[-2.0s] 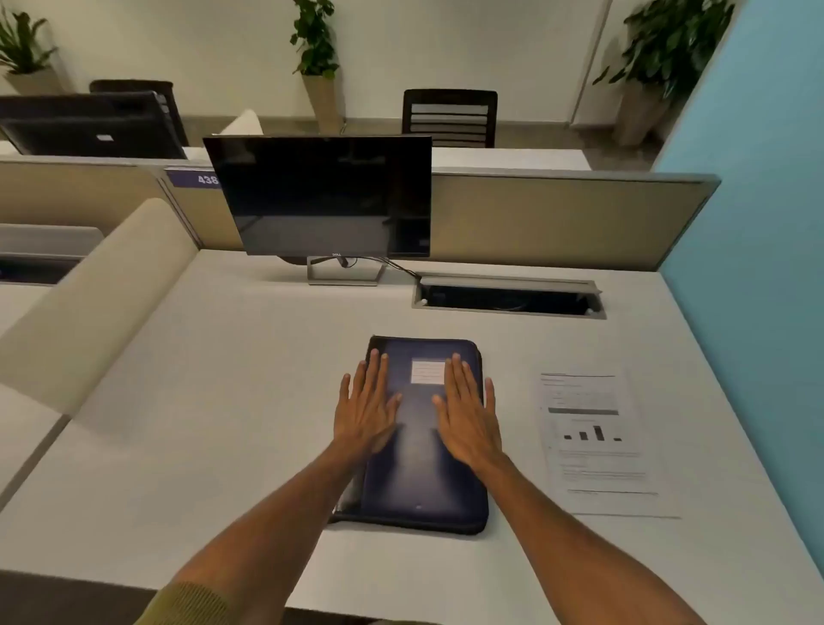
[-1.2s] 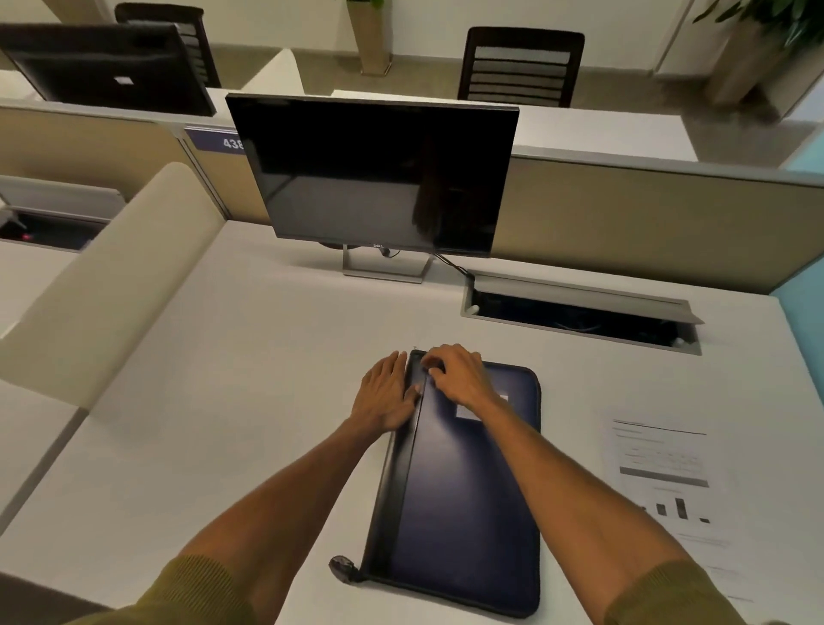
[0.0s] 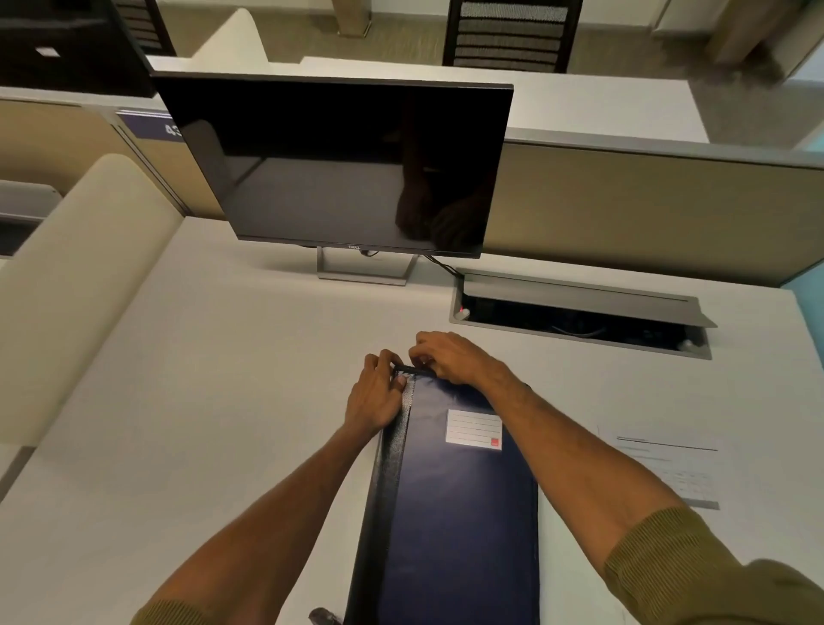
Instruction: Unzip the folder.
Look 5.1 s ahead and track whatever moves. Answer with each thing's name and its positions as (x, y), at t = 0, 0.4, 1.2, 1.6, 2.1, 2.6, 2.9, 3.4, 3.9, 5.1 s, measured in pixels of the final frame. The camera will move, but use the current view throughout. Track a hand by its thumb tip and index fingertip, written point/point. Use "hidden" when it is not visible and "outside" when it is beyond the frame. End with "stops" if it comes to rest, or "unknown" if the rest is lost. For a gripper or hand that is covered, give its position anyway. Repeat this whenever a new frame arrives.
left hand: (401, 373)/(398, 365) (405, 373)/(402, 366) (427, 380)/(423, 372) (424, 379)/(418, 371) (456, 388)/(460, 365) (528, 396)/(530, 389) (519, 389)/(521, 383) (517, 392)/(521, 384) (529, 489)/(547, 473) (534, 491)/(545, 455)
right hand: (430, 363)/(424, 366) (464, 368)/(456, 370) (487, 369)/(478, 375) (537, 379)/(530, 382) (557, 405)/(551, 403) (553, 404)/(549, 401) (554, 428)/(551, 425) (552, 518)/(549, 515) (555, 517)/(551, 510) outside

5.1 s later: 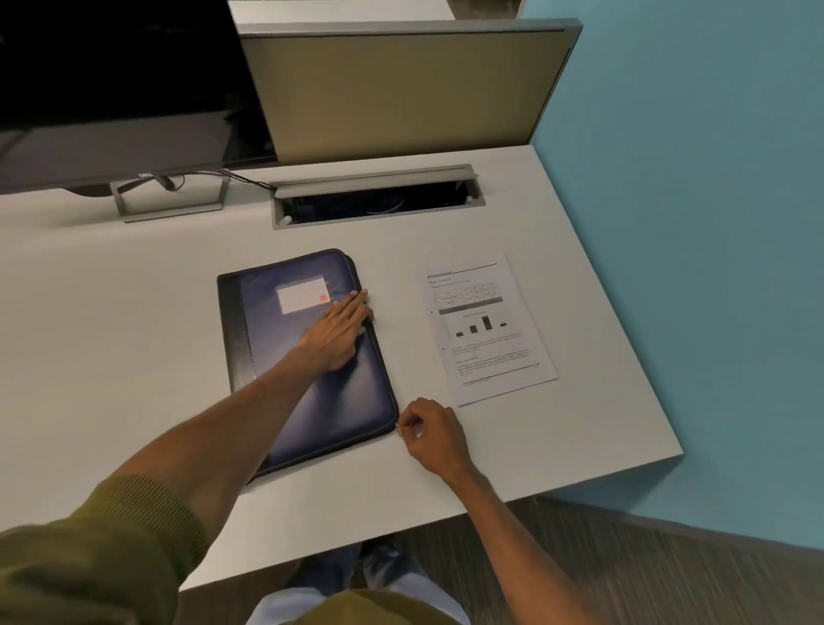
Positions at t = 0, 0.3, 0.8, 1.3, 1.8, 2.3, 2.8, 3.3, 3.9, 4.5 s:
left hand: (362, 324)/(368, 299) (369, 337)/(373, 313) (378, 451)/(378, 424) (384, 460)/(369, 446) (391, 451)/(363, 459) (372, 450)/(362, 453) (332, 468)/(324, 468) (253, 494)/(244, 492) (200, 523)/(198, 501) (271, 499)/(238, 449)
right hand: (405, 428)/(404, 426) (393, 439)/(398, 433) (407, 399)/(402, 396) (407, 422)/(399, 411) (403, 426)/(391, 423) (379, 423)/(389, 422) (375, 428)/(390, 423) (377, 426)/(390, 429) (382, 422)/(389, 421) (372, 412)/(383, 421)

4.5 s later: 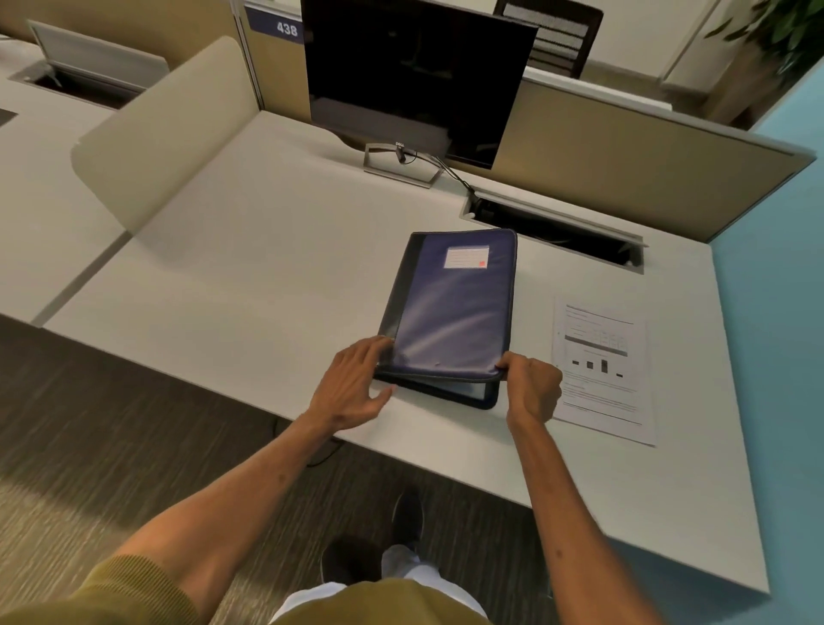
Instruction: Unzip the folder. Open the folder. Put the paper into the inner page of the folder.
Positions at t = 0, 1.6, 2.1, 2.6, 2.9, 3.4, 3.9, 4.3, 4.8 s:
navy blue zip folder: (449, 313) (392, 298) stops
printed paper with bar chart: (603, 367) (603, 367) (603, 367) (603, 367) (603, 367) (604, 368) (596, 371) (598, 358) (642, 291)
left hand: (395, 385)/(390, 339) (300, 319)/(302, 330) (303, 321)/(254, 321) (445, 330)/(427, 298) (537, 335)/(527, 304) (587, 340)/(572, 316) (571, 331)/(563, 326) (587, 319)/(571, 310) (613, 279)/(625, 264)
right hand: (499, 362)/(502, 376) (429, 379)/(429, 352) (433, 378)/(430, 350) (512, 373)/(514, 348) (588, 364)/(588, 343) (653, 372)/(669, 360) (654, 374)/(644, 375) (644, 354)/(639, 349) (671, 316)/(677, 302)

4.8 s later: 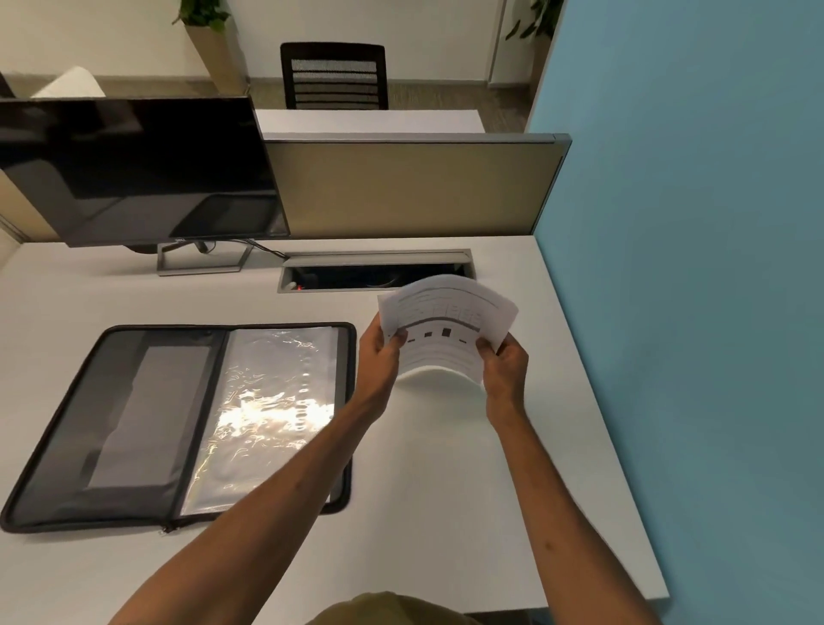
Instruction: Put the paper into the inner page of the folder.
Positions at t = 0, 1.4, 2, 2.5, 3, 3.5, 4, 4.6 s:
printed paper with bar chart: (444, 327) (406, 366) (388, 368) (350, 370) (337, 373) (326, 363) (346, 308) (341, 275)
left hand: (402, 331)/(405, 313) (327, 437)/(297, 391) (233, 391)/(241, 395) (78, 427)/(81, 427) (72, 428)/(66, 418) (120, 400)/(120, 372) (248, 363)/(245, 323) (253, 357)/(256, 330)
right hand: (479, 344)/(481, 326) (431, 378)/(429, 373) (411, 380)/(412, 375) (372, 378)/(375, 374) (357, 379)/(361, 375) (345, 370)/(350, 365) (374, 317)/(369, 316) (362, 292)/(355, 288)

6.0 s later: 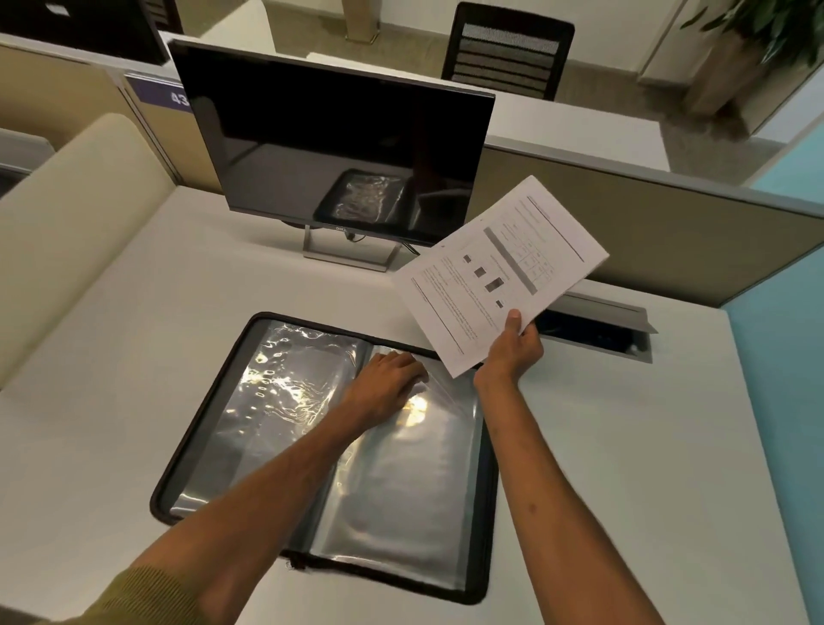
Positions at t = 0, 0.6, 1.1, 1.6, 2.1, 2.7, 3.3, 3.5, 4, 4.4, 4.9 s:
printed paper with bar chart: (493, 274) (466, 260) (455, 276) (454, 271) (466, 269) (455, 291) (446, 295) (454, 295) (453, 312) (453, 299) (451, 298)
left hand: (422, 378)/(426, 372) (429, 371)/(433, 364) (430, 371)/(434, 368) (429, 372)/(437, 369) (438, 386)/(442, 370) (430, 370)/(441, 360) (415, 353)/(422, 346) (419, 350)/(427, 345) (403, 355)/(402, 346) (398, 350)/(397, 340) (396, 347)/(395, 337)
right hand: (516, 314)/(508, 308) (493, 299)/(484, 298) (485, 309)/(482, 304) (486, 302)/(481, 296) (494, 300)/(489, 298) (486, 317)/(484, 314) (477, 316)/(475, 314) (485, 315)/(483, 310) (485, 324)/(486, 325) (486, 315)/(488, 309) (483, 316)/(484, 309)

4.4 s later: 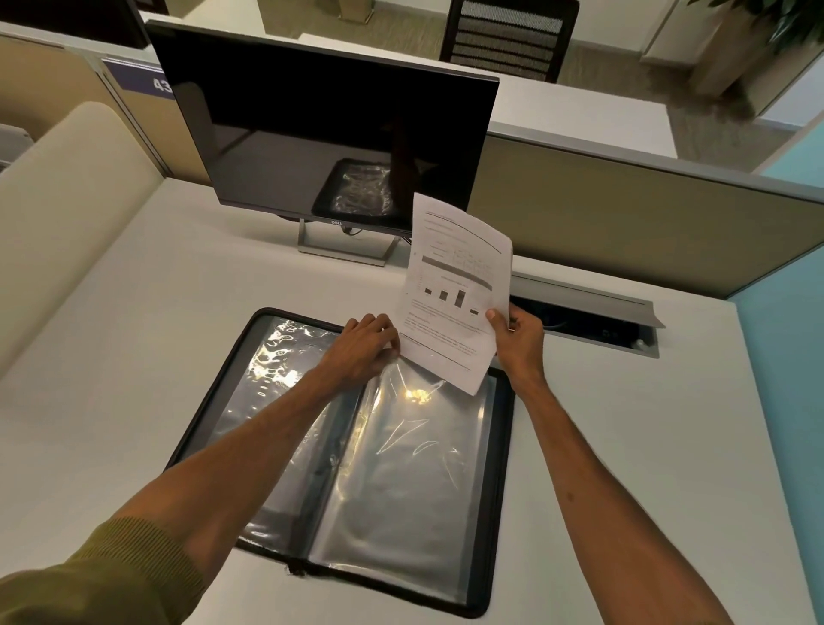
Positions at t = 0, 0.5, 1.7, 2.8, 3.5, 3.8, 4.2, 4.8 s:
printed paper with bar chart: (455, 296) (452, 295) (442, 353) (431, 388) (421, 426) (417, 437) (412, 465) (409, 480)
left hand: (398, 349)/(396, 339) (396, 346)/(394, 336) (431, 372)/(430, 362) (430, 379)/(431, 360) (431, 385)/(431, 357) (423, 382)/(430, 352) (421, 359)/(424, 345) (420, 360)/(423, 349)
right hand: (489, 313)/(490, 306) (486, 314)/(487, 306) (477, 362)/(478, 348) (481, 342)/(481, 326) (463, 356)/(456, 345) (458, 355)/(446, 346) (431, 362)/(446, 371) (441, 381)/(443, 377)

